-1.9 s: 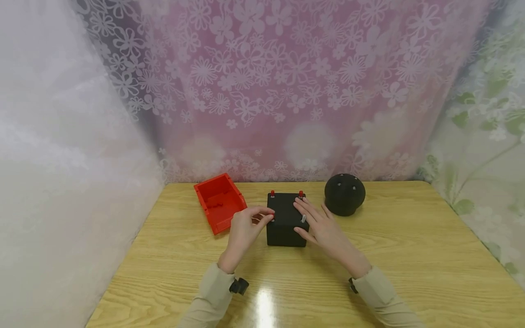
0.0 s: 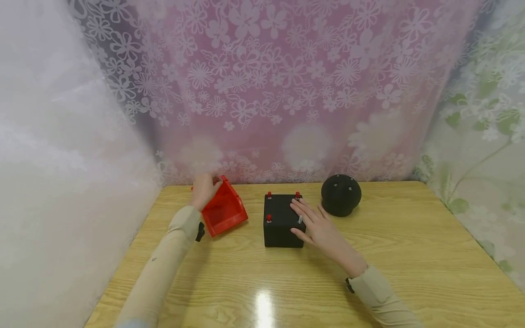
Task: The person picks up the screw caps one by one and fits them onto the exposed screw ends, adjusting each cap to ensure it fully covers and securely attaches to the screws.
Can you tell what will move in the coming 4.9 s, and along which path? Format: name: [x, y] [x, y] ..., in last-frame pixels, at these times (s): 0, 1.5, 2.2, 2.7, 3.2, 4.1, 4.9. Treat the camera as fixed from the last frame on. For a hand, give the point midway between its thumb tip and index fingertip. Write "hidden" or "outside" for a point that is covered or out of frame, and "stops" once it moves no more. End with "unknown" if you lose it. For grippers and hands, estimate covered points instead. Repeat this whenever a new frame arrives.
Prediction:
small red screw cap: hidden hidden [224, 194] [233, 192] [250, 194] [288, 201] [300, 214]
left hand: [229, 183] [232, 197] [233, 188] [241, 188] [256, 190] [295, 195] [309, 210]

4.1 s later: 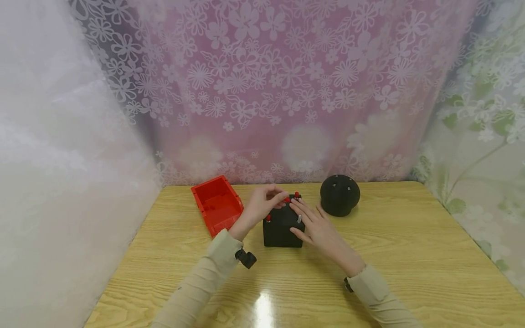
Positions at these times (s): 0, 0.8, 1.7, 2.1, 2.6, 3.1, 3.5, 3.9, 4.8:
small red screw cap: [287, 200] [299, 214] stops
left hand: [293, 195] [308, 209] [310, 211] [310, 212] [309, 209] [287, 200] [276, 207] [276, 217] [277, 216]

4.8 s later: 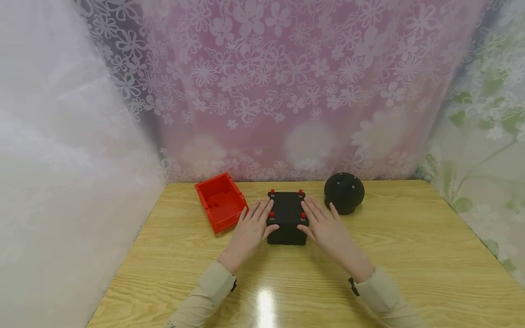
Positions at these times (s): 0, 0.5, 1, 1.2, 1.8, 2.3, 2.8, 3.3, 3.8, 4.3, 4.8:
black cube block with screws: [287, 218] [287, 216] [284, 210] [283, 208] [281, 201] [280, 195] stops
small red screw cap: [272, 215] [272, 213] [270, 208] [269, 204] [268, 196] [267, 190] [267, 188] stops
small red screw cap: [304, 215] [303, 213] [300, 208] [299, 204] [296, 196] [295, 190] [294, 188] stops
left hand: [281, 214] [281, 212] [278, 206] [278, 203] [277, 195] [276, 189] unknown
right hand: [305, 216] [305, 214] [301, 207] [301, 204] [299, 196] [297, 190] unknown

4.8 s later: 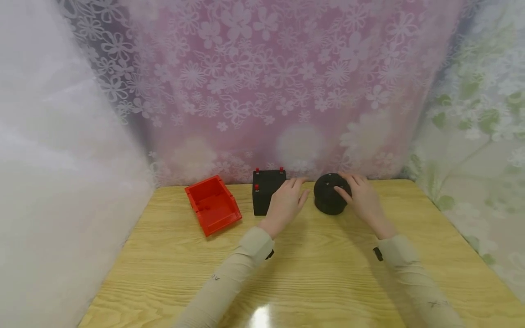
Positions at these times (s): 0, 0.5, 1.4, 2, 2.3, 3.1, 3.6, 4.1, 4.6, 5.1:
black round block with screws: [331, 193] [334, 193] [334, 194] [333, 196] [332, 198] [330, 205] [327, 210] [325, 212] [322, 215] [321, 216]
left hand: [314, 185] [330, 182] [332, 186] [330, 190] [329, 191] [327, 198] [323, 202] unknown
right hand: [342, 182] [349, 181] [348, 187] [347, 189] [346, 191] [344, 197] [340, 202] [338, 205] [335, 207] [334, 208]

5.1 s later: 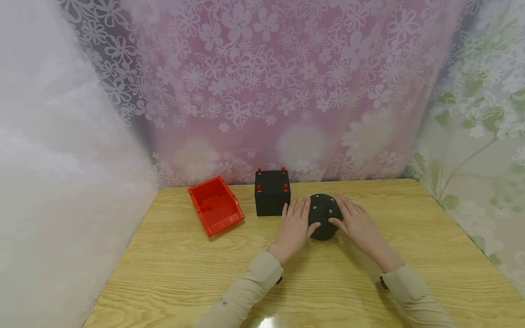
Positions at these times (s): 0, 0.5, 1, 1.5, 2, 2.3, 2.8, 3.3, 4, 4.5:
black round block with screws: [323, 216] [322, 217] [320, 217] [317, 219] [314, 220] [312, 221] [308, 222] [306, 223] stops
right hand: [336, 208] [335, 209] [333, 210] [330, 211] [327, 213] [325, 213] [321, 214] [319, 214] stops

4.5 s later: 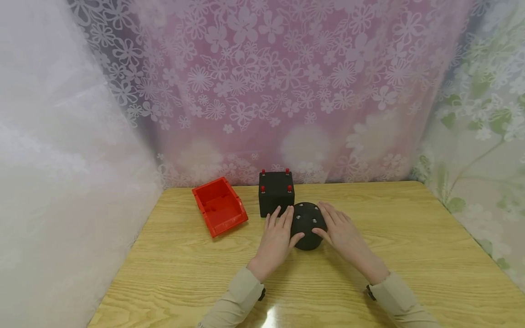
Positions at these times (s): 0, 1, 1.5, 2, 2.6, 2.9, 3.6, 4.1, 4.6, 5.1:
black round block with screws: [307, 225] [300, 227] [296, 227] [290, 228] [286, 228] stops
right hand: [321, 218] [313, 218] [309, 218] [304, 219] [300, 219] [297, 219] stops

